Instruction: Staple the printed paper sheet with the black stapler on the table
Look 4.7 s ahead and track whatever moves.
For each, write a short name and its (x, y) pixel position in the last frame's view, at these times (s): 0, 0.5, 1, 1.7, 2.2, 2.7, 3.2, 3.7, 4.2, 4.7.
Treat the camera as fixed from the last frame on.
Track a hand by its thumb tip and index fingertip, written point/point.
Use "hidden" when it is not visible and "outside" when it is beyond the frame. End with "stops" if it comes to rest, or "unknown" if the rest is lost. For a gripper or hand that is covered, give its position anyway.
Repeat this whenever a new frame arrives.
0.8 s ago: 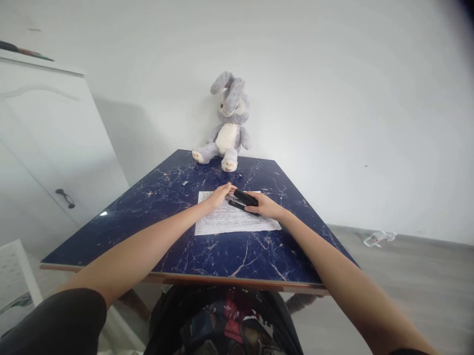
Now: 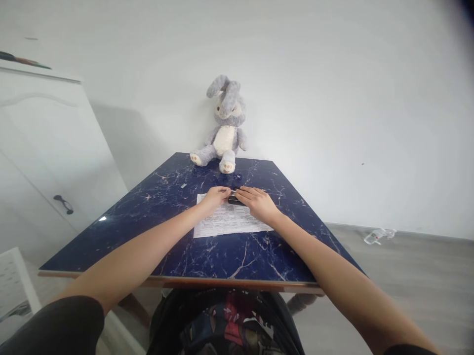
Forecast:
black stapler: (238, 198) (237, 198) (243, 195) (246, 206) stops
left hand: (234, 190)/(232, 191) (231, 191)/(232, 191) (230, 191)/(231, 193) (245, 199)/(247, 198) (220, 183)/(223, 181) (194, 191)/(195, 188) (215, 184)/(217, 187) (229, 193)/(233, 195) (230, 204)/(231, 201) (229, 206)/(230, 202)
right hand: (249, 201)/(234, 196) (243, 201)/(233, 199) (255, 199)/(241, 190) (245, 199)/(242, 192) (264, 184)/(261, 183) (274, 193)/(274, 191) (269, 192)/(265, 189) (247, 205)/(245, 198) (246, 209)/(248, 206) (245, 210)/(246, 207)

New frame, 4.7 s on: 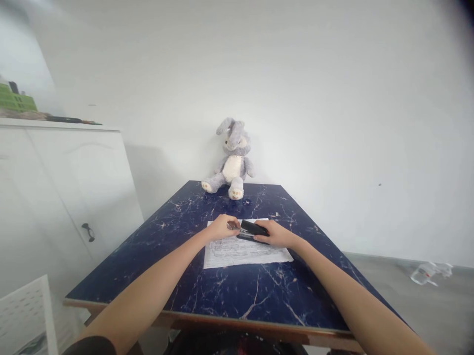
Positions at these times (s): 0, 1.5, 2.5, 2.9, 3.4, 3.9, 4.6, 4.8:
black stapler: (254, 232) (249, 231) (177, 241) (177, 241) (177, 241) (177, 241) (177, 241) (236, 254)
left hand: (239, 233)/(240, 229) (240, 231)/(242, 224) (186, 209)/(190, 206) (148, 201)/(140, 210) (159, 200)/(151, 207) (205, 210)/(206, 209) (223, 226)/(232, 220) (224, 224)/(232, 222)

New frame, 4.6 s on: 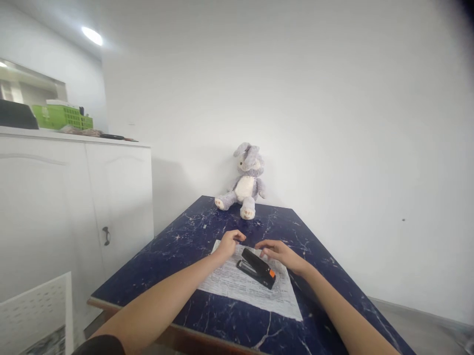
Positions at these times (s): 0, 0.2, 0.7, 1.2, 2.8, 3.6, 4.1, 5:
black stapler: (257, 268) (258, 268) (264, 265) (265, 258) (250, 249) (262, 246) (263, 246) (264, 256)
right hand: (263, 252)/(256, 249) (265, 269)/(253, 251) (266, 268)/(261, 262) (268, 261)/(260, 253) (262, 253)/(247, 247) (270, 257)/(256, 243) (267, 256)/(259, 245) (270, 239)/(267, 237)

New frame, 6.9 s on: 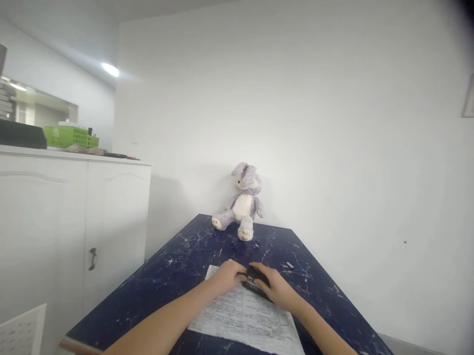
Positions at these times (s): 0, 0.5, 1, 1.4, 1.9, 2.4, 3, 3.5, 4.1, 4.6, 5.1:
black stapler: (256, 282) (255, 283) (256, 282) (266, 282) (265, 286) (266, 278) (292, 267) (288, 279) (278, 285) (271, 279) (276, 288)
printed paper sheet: (244, 311) (244, 311) (244, 311) (244, 311) (244, 311) (244, 311) (239, 295) (236, 292) (233, 303) stops
left hand: (244, 280)/(249, 280) (243, 281)/(249, 280) (242, 282)/(246, 277) (245, 279)/(251, 276) (250, 290)/(249, 278) (254, 279)/(250, 278) (238, 271)/(240, 268) (237, 268)/(239, 266) (236, 266)/(242, 267) (233, 265)/(238, 272) (232, 267)/(237, 273)
right hand: (255, 280)/(247, 265) (255, 281)/(247, 265) (256, 280)/(248, 265) (264, 271)/(257, 261) (264, 277)/(255, 267) (263, 272)/(256, 260) (289, 260)/(283, 251) (284, 277)/(278, 269) (272, 280)/(267, 274) (264, 264)/(257, 269) (254, 280)/(250, 265)

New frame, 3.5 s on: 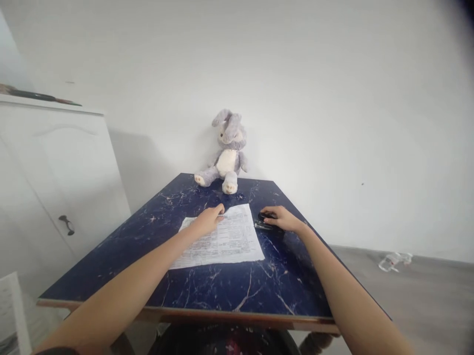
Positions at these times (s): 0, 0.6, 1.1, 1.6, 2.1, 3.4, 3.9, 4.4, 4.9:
black stapler: (267, 221) (258, 227) (252, 223) (256, 229) (258, 227) (275, 231) stops
printed paper sheet: (221, 237) (218, 245) (218, 243) (229, 247) stops
left hand: (221, 218)/(222, 216) (220, 216)/(225, 217) (217, 216)/(222, 221) (216, 217)/(221, 222) (223, 229)/(226, 223) (207, 214)/(216, 211) (199, 213)/(207, 211) (138, 190)/(129, 199) (109, 187)/(110, 200)
right hand: (265, 220)/(259, 214) (254, 224)/(249, 220) (246, 212)/(240, 216) (237, 226)/(233, 214) (263, 236)/(257, 228) (284, 218)/(280, 221) unknown

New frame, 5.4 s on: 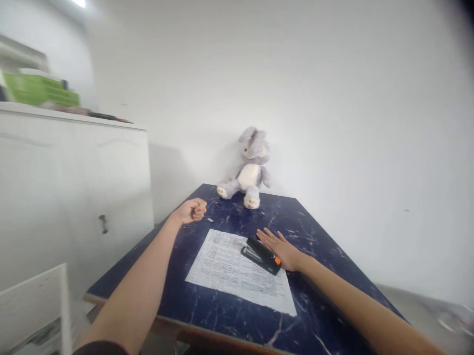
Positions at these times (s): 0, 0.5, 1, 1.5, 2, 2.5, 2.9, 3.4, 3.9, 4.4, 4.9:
black stapler: (261, 255) (282, 252) (288, 250) (286, 252) (277, 240) (282, 236) (291, 249) stops
left hand: (202, 208)/(194, 208) (259, 241)/(262, 235) (257, 229)/(258, 225) (250, 216)/(255, 227) (256, 222)/(258, 227) (255, 223)/(250, 221) (270, 231)/(262, 226) (274, 240)/(269, 233) (220, 222)/(220, 222) (250, 220)/(251, 220) (263, 243)/(265, 236)
right hand: (269, 253)/(256, 234) (291, 257)/(280, 242) (303, 253)/(285, 245) (298, 256)/(281, 240) (285, 244)/(271, 238) (286, 243)/(279, 231) (281, 249)/(277, 233) (281, 243)/(272, 240) (312, 238)/(307, 237) (291, 239)/(287, 238) (291, 240)/(288, 242)

